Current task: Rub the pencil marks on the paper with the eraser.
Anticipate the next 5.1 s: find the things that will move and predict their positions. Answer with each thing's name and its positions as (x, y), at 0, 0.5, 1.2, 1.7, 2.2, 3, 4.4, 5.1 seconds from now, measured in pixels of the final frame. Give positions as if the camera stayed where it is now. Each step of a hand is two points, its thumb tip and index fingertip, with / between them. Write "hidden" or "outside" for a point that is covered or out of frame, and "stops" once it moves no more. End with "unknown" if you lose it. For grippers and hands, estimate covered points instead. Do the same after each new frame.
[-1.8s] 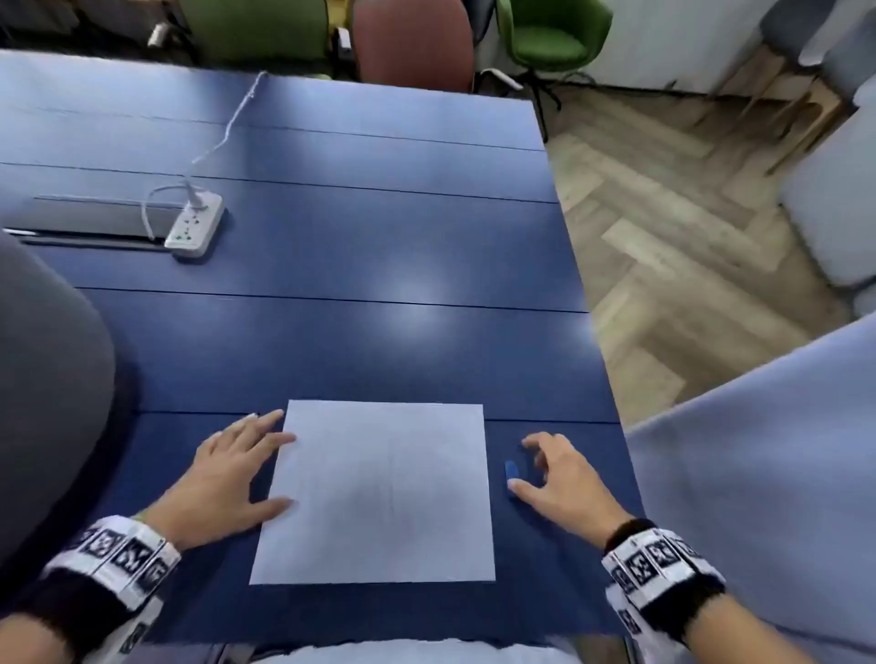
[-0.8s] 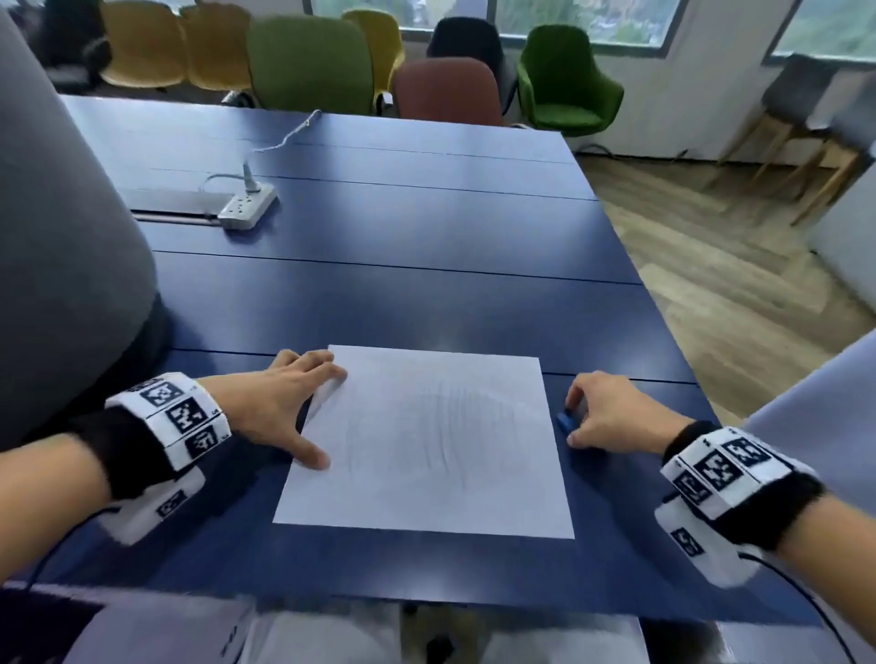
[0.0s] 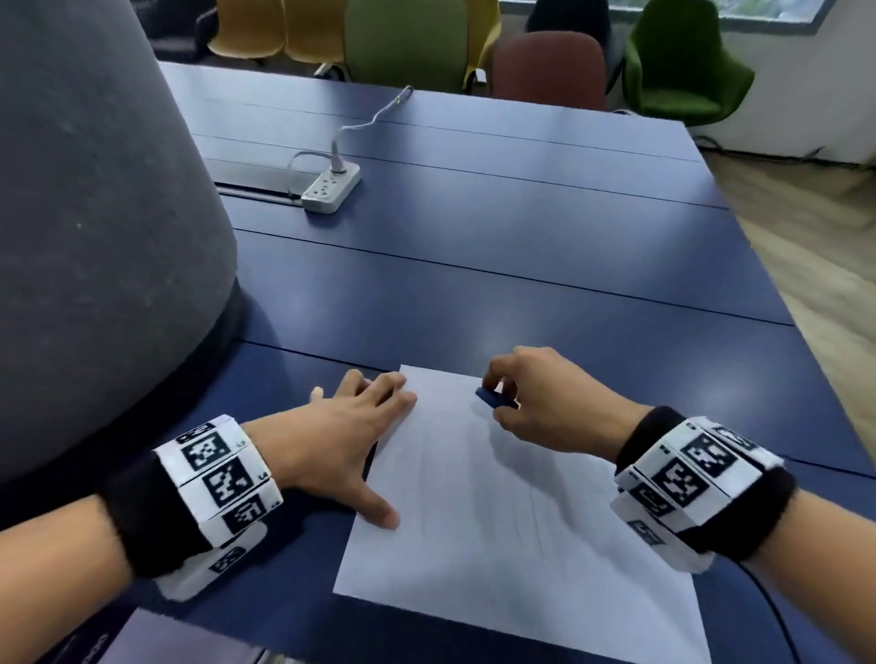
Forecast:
small blue eraser: (491, 397) (498, 419) (516, 457) (488, 459) (468, 486) (473, 465) (490, 439) (481, 469)
white paper sheet with pencil marks: (517, 500) (525, 528) (581, 592) (582, 595) stops
left hand: (395, 532)/(412, 404) (401, 553)/(414, 414) (435, 582)/(461, 436) (436, 577)/(466, 429) (433, 579)/(468, 432) (433, 579)/(468, 428) (428, 591)/(462, 428) (428, 595)/(464, 433)
right hand: (485, 390)/(489, 392) (491, 413)/(498, 411) (525, 471)/(534, 458) (484, 460)/(485, 452) (467, 489)/(464, 485) (471, 466)/(469, 456) (486, 441)/(487, 433) (482, 477)/(477, 470)

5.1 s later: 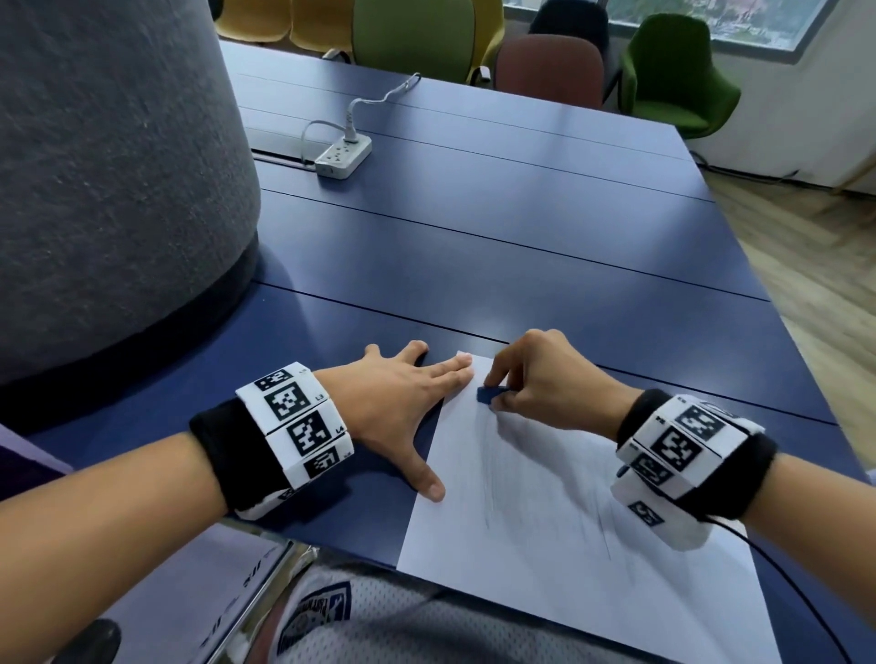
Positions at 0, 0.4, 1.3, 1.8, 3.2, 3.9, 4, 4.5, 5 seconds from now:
small blue eraser: (489, 394) (477, 425) (468, 473) (465, 468) (473, 402) (485, 377) (479, 398) (491, 377) (481, 404)
left hand: (438, 499)/(472, 369) (436, 503)/(476, 367) (425, 516)/(474, 370) stops
right hand: (489, 403)/(485, 396) (474, 431)/(484, 426) (473, 482)/(481, 473) (474, 480)/(480, 465) (482, 407)/(495, 405) (491, 381)/(500, 382) (484, 403)/(496, 404) (498, 383)/(507, 385) (486, 407)/(502, 406)

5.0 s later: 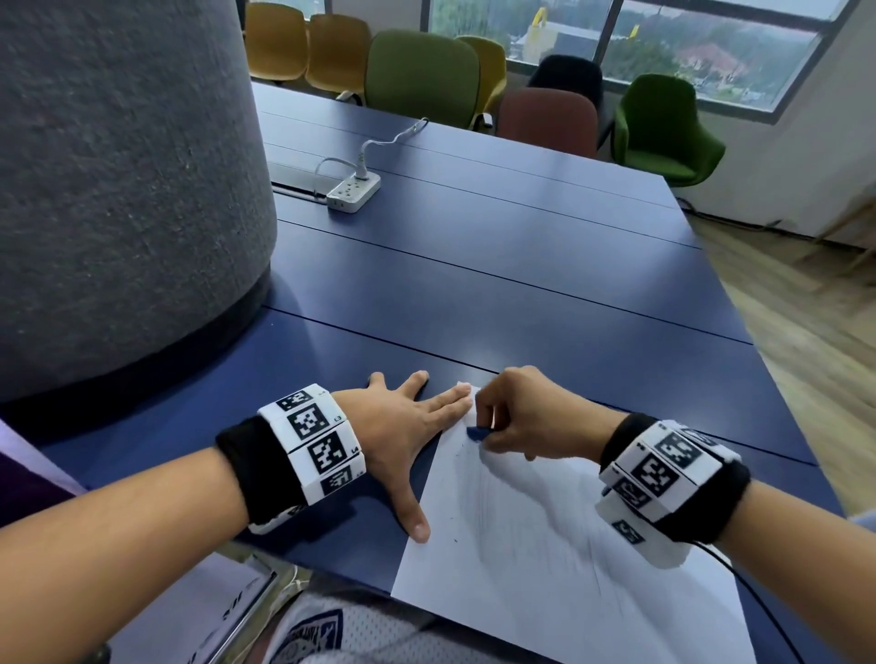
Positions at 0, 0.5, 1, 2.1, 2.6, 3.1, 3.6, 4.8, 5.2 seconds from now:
small blue eraser: (478, 433) (481, 434) (474, 480) (470, 486) (473, 543) (456, 488) (457, 485) (488, 546) (486, 479)
right hand: (482, 436)/(498, 436) (475, 441)/(494, 439) (480, 492)/(488, 481) (474, 499)/(486, 485) (481, 554)/(484, 536) (462, 508)/(475, 491) (462, 499)/(478, 483) (497, 559)/(499, 542) (492, 493)/(499, 480)

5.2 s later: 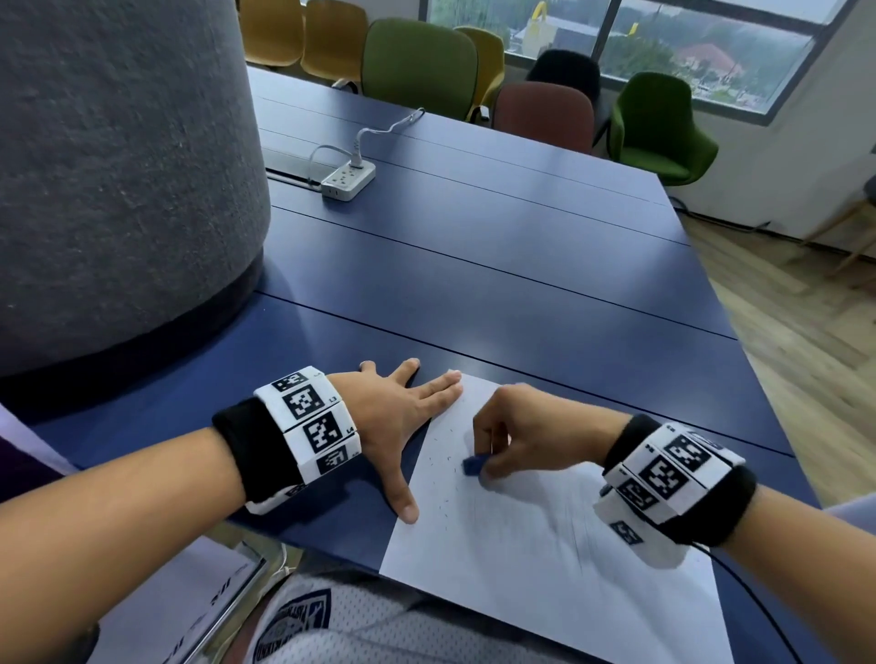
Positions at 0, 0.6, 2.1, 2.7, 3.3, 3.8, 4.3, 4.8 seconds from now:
small blue eraser: (475, 464) (477, 444) (491, 403) (488, 409) (476, 430) (473, 478) (469, 459) (479, 521)
right hand: (480, 478)/(488, 465) (478, 440)/(499, 442) (498, 407)/(516, 410) (492, 414)/(516, 415) (486, 433)/(502, 432) (478, 474)/(489, 468) (472, 463)/(489, 457) (488, 521)/(493, 513)

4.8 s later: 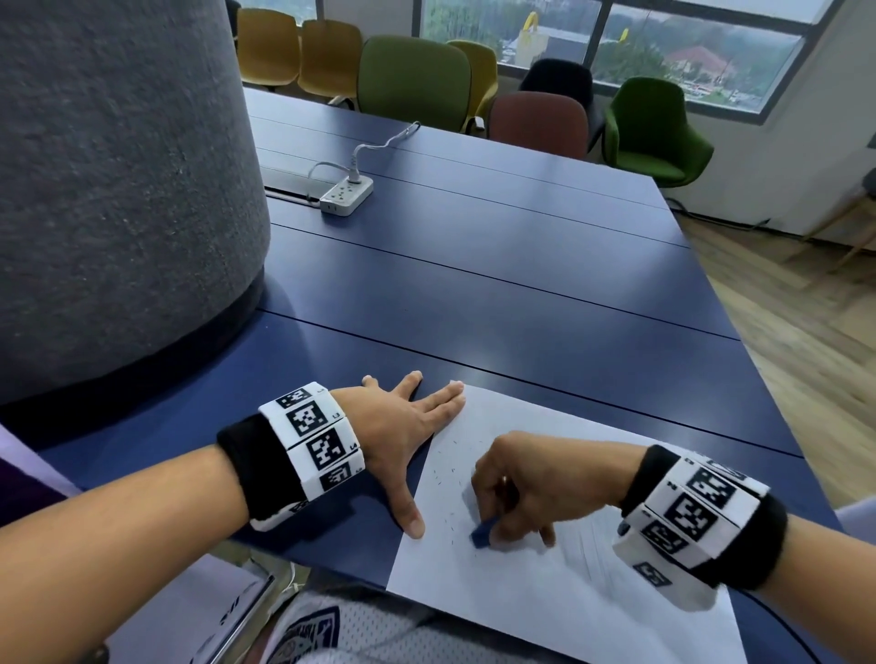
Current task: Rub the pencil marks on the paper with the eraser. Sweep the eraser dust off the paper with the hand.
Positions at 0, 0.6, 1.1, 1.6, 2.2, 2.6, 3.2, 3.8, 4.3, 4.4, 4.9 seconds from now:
small blue eraser: (483, 533) (482, 524) (485, 428) (483, 429) (457, 454) (457, 450) (590, 568) (597, 583) stops
left hand: (413, 542)/(461, 397) (411, 541)/(460, 396) (413, 541)/(462, 398) (413, 540)/(462, 397) (410, 538)/(463, 394) (412, 540)/(463, 395) (415, 541)/(463, 397) outside/(563, 549) (489, 580)/(489, 466) (504, 632)/(522, 513) (514, 606)/(534, 497)
right hand: (493, 531)/(497, 524) (489, 529)/(501, 518) (488, 432)/(512, 435) (485, 428)/(509, 437) (463, 451)/(488, 457) (462, 453)/(487, 461) (585, 575)/(607, 581) (579, 576)/(595, 582) (585, 582)/(604, 588) (584, 580)/(607, 589) (583, 586)/(612, 596)

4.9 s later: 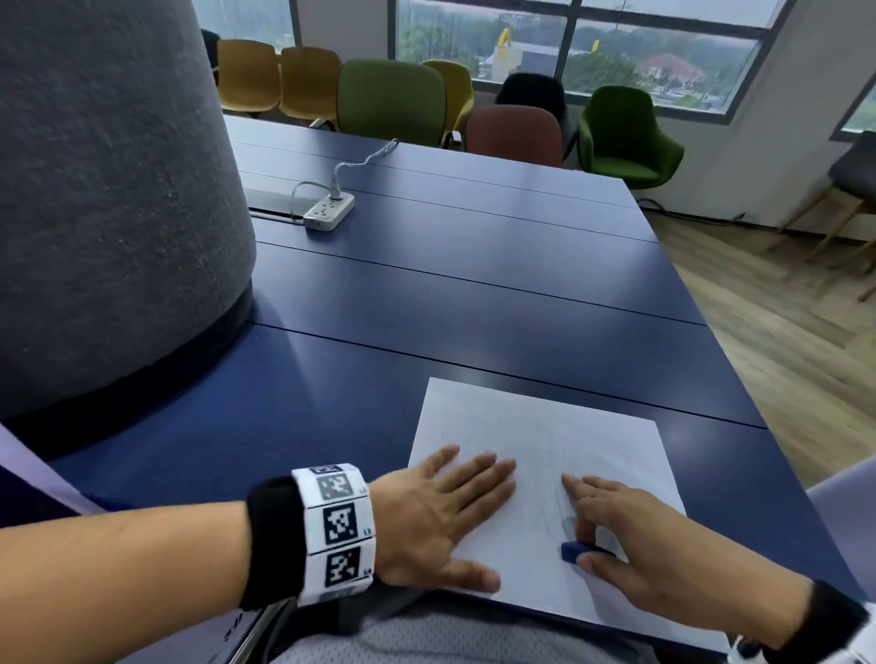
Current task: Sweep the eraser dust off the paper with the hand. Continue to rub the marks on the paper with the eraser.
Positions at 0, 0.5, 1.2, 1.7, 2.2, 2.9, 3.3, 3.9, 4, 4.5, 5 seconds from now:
small blue eraser: (575, 552) (575, 550) (573, 545) (573, 542) (482, 407) (475, 414) (476, 413) (475, 417) (471, 448) (476, 425) (481, 418)
left hand: (497, 576)/(514, 479) (503, 505)/(509, 433) (451, 476)/(442, 393) (444, 489)/(450, 392) (424, 518)/(454, 393) stops
right hand: (560, 553)/(586, 560) (561, 544)/(585, 551) (561, 543)/(581, 553) (566, 547)/(599, 553) (480, 405)/(498, 406) (472, 415)/(492, 410) (473, 420)/(491, 410) (473, 425)/(492, 417) (468, 452)/(487, 441) (476, 434)/(493, 425) (479, 424)/(498, 416)

